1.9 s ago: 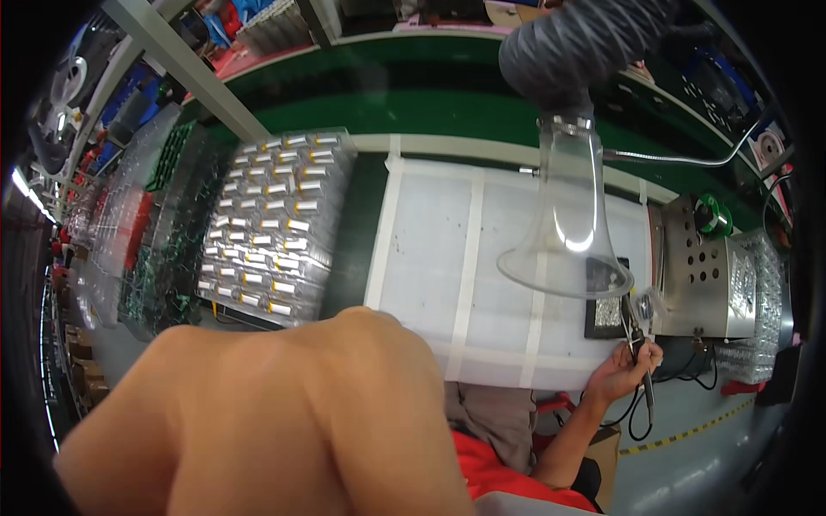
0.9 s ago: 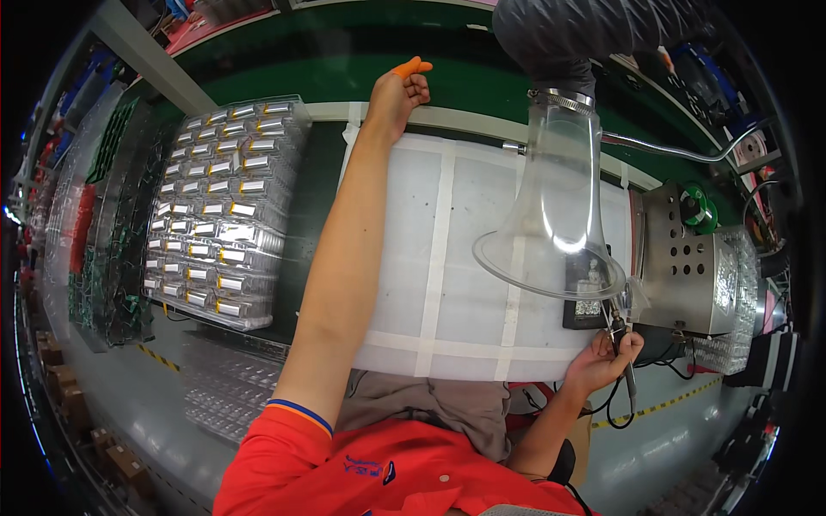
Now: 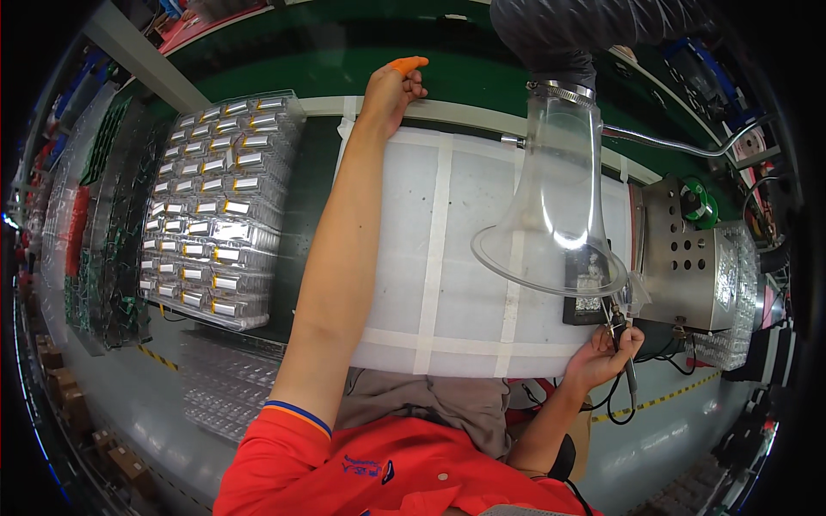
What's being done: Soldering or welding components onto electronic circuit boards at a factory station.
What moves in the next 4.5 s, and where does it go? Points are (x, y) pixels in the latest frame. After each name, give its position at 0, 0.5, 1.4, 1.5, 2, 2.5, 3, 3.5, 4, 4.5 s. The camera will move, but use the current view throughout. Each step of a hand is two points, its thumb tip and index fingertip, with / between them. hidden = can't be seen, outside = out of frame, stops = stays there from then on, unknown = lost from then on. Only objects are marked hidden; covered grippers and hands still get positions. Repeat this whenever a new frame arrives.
soldering iron with solder feed tube: (621, 330) (616, 338) (607, 348) (607, 344) (619, 333) (624, 333) (624, 332) (622, 329) (622, 330) (575, 344)
black oval case with green circuit board: hidden hidden (534, 52) (518, 47) (347, 145) (408, 280) (455, 291) stops
silver battery with yellow tape and wires: hidden hidden hidden hidden hidden hidden hidden (235, 145) (364, 250) (407, 281)
silver battery with yellow tape and wires: hidden hidden hidden hidden hidden hidden hidden (257, 137) (329, 178) (329, 178)
left hand: (411, 69)/(426, 61) (417, 57)/(430, 63) (543, 65)/(540, 37) (527, 59)/(522, 32) (328, 132)/(360, 129) (423, 285)/(423, 233) (393, 306)/(406, 266) (236, 146)/(227, 142) (362, 256)/(378, 224) (400, 262)/(423, 251)
right hand: (633, 333)/(626, 335) (626, 333)/(624, 335) (615, 347)/(613, 349) (617, 347)/(614, 347) (632, 337)/(626, 337) (636, 336)/(627, 338) (639, 333)/(628, 338) (636, 332)/(628, 332) (636, 333)/(627, 333) (586, 353)/(589, 338)

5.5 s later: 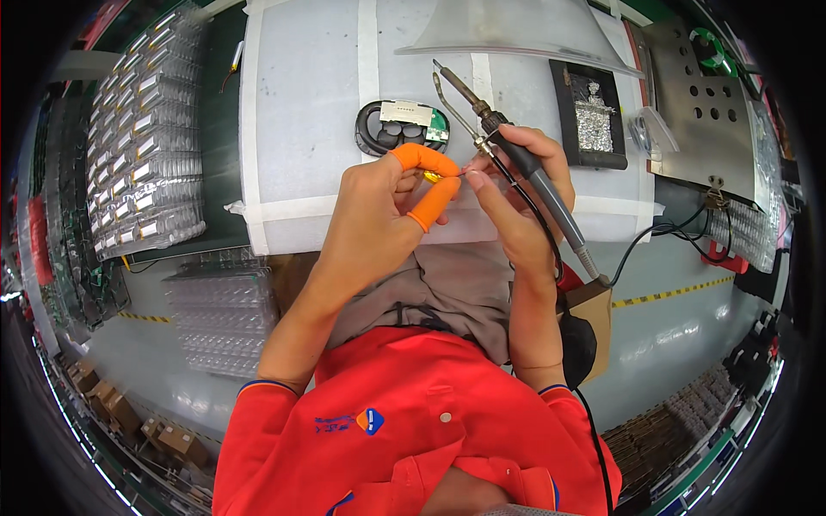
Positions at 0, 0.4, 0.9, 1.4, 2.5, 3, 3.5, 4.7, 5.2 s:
soldering iron with solder feed tube: (516, 152) (516, 148) (547, 175) (533, 180) (535, 168) (545, 172) (538, 167) stops
black oval case with green circuit board: (403, 129) (403, 129) (425, 134) (427, 135) (426, 132) (428, 128) (423, 135) stops
silver battery with yellow tape and wires: (423, 178) (413, 171) (392, 125) (395, 125) (397, 122) (397, 123) (389, 122) (393, 119) (400, 113)
left hand: (447, 188)/(446, 176) (438, 175)/(438, 167) (406, 127)/(405, 120) (407, 125)/(406, 117) (412, 121)/(411, 114) (412, 117)/(412, 111) (409, 115)/(408, 110) (414, 120)/(405, 113) (417, 107)/(411, 102)
right hand: (473, 175)/(499, 129) (479, 180)/(506, 138) (545, 166)/(561, 161) (530, 178)/(550, 171) (528, 165)/(550, 158) (543, 164)/(562, 163) (530, 164)/(551, 158) (540, 162)/(559, 156) (532, 160)/(552, 156)

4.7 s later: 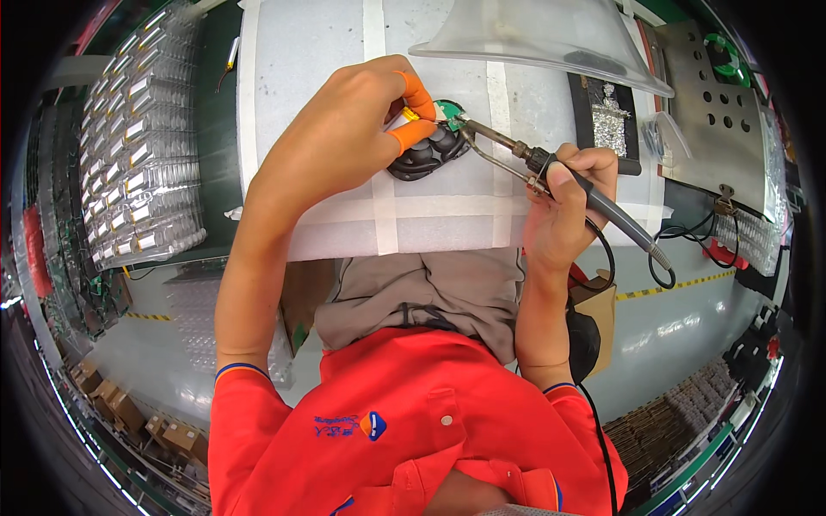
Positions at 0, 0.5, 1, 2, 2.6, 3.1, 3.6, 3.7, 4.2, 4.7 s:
soldering iron with solder feed tube: (558, 173) (554, 172) (557, 172) (591, 193) (644, 203) (644, 215) (645, 204) (649, 197) (651, 191) (649, 228)
black oval case with green circuit board: (432, 142) (437, 141) (439, 141) (431, 132) outside outside outside stops
black oval case with green circuit board: hidden hidden hidden hidden hidden hidden outside outside (418, 120) (418, 120)
silver battery with yellow tape and wires: (401, 119) (409, 113) (411, 115) (401, 123) outside outside outside stops
left hand: (426, 122)/(415, 114) (428, 108)/(421, 103) (425, 109)/(424, 102) (421, 123)/(418, 113) outside outside outside (317, 4)/outside (214, 74)/(182, 64) (128, 95)/(119, 84)
right hand: (557, 169)/(575, 163) (548, 166)/(569, 163) (550, 167)/(572, 163) (597, 182)/(611, 195) (653, 201)/(655, 209) (655, 211)/(649, 219) (656, 201)/(655, 210) (658, 198)/(657, 207) (665, 192)/(659, 199) (661, 234)/(657, 220)

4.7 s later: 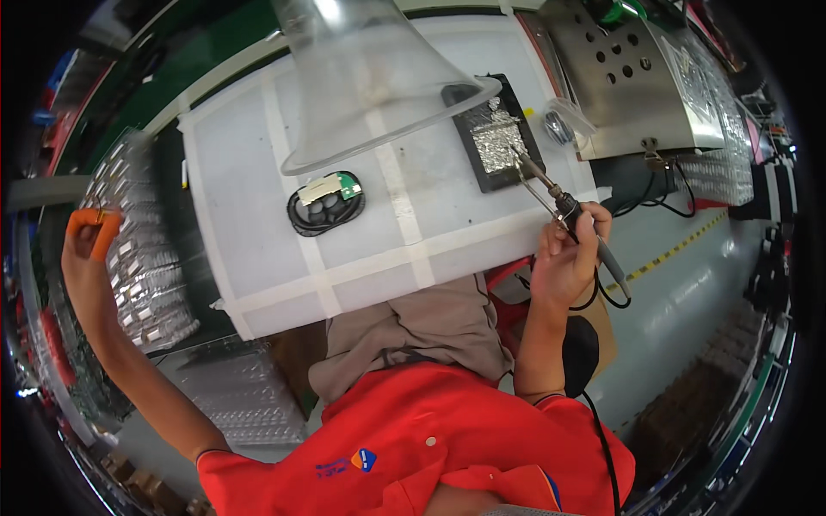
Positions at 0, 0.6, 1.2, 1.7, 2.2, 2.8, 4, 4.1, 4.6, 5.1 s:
soldering iron with solder feed tube: (576, 219) (563, 229) (448, 215) (439, 202) (445, 202) (438, 204) (499, 209) (507, 221) (504, 206) (514, 192)
black oval case with green circuit board: (325, 204) (325, 204) (339, 199) (340, 198) (342, 198) (346, 196) (183, 14) (182, 20) (179, 42) hidden
black oval case with green circuit board: hidden hidden hidden hidden hidden hidden hidden hidden (234, 12) (301, 161)
silver battery with yellow tape and wires: (98, 222) (285, 210) (315, 206) (315, 205) (317, 204) (320, 201) (183, 6) (181, 15) (175, 49) hidden
left hand: (113, 221)/(104, 212) (297, 205)/(293, 196) (324, 198)/(323, 185) (322, 197)/(321, 188) (325, 200)/(323, 183) (326, 194)/(320, 188) (191, 21)/(177, 20) (195, 14)/(191, 8) (236, 16)/(226, 4) (298, 185)/(254, 164)
right hand: (590, 219)/(583, 207) (577, 233)/(571, 212) (443, 212)/(458, 199) (434, 198)/(448, 189) (442, 199)/(455, 185) (435, 204)/(448, 190) (497, 205)/(511, 199) (494, 208)/(509, 203) (496, 200)/(511, 198) (522, 186)/(528, 188)

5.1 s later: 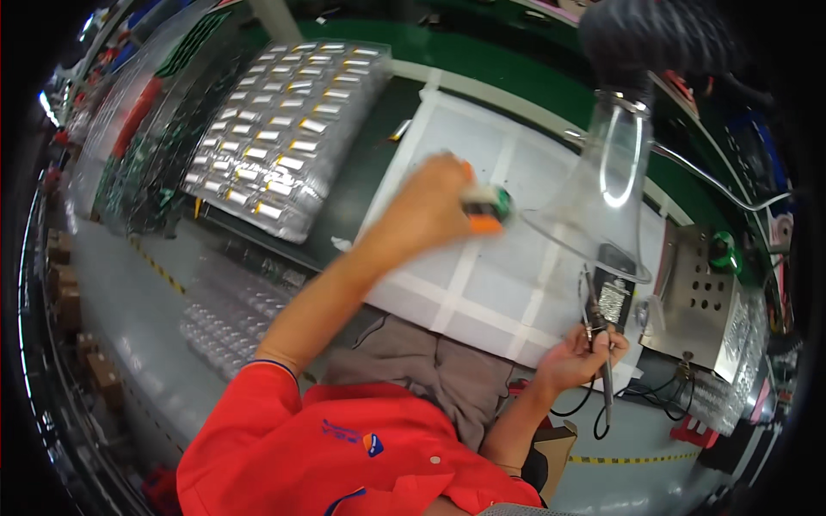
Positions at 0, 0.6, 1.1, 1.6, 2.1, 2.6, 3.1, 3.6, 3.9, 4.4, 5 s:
soldering iron with solder feed tube: (599, 335) (600, 337) (564, 322) (560, 302) (557, 312) (559, 308) (561, 308) (561, 307) (560, 304) (563, 307) (565, 312)
black oval case with green circuit board: (487, 206) (490, 253) (490, 253) (490, 253) (496, 255) (498, 257) (499, 258) (500, 259) (495, 261) stops
silver battery with yellow tape and wires: hidden (292, 118) (431, 217) (465, 247) (476, 246) (477, 244) (478, 246) (482, 241) (481, 235) stops
left hand: (485, 224)/(465, 180) (312, 117)/(293, 114) (449, 218)/(448, 212) (484, 247)/(487, 241) (488, 243)/(493, 238) (488, 244)/(493, 239) (489, 247)/(493, 241) (495, 239)/(505, 228) (492, 235)/(503, 225) (500, 235)/(510, 221) (486, 234)/(496, 225)
right hand: (607, 335)/(608, 338) (611, 334)/(607, 339) (566, 323)/(577, 319) (551, 303)/(563, 293) (555, 311)/(570, 311) (555, 304)/(570, 306) (556, 305)/(572, 307) (560, 300)/(574, 305) (557, 304)/(571, 304) (560, 306)/(573, 305) (562, 313)/(575, 314)

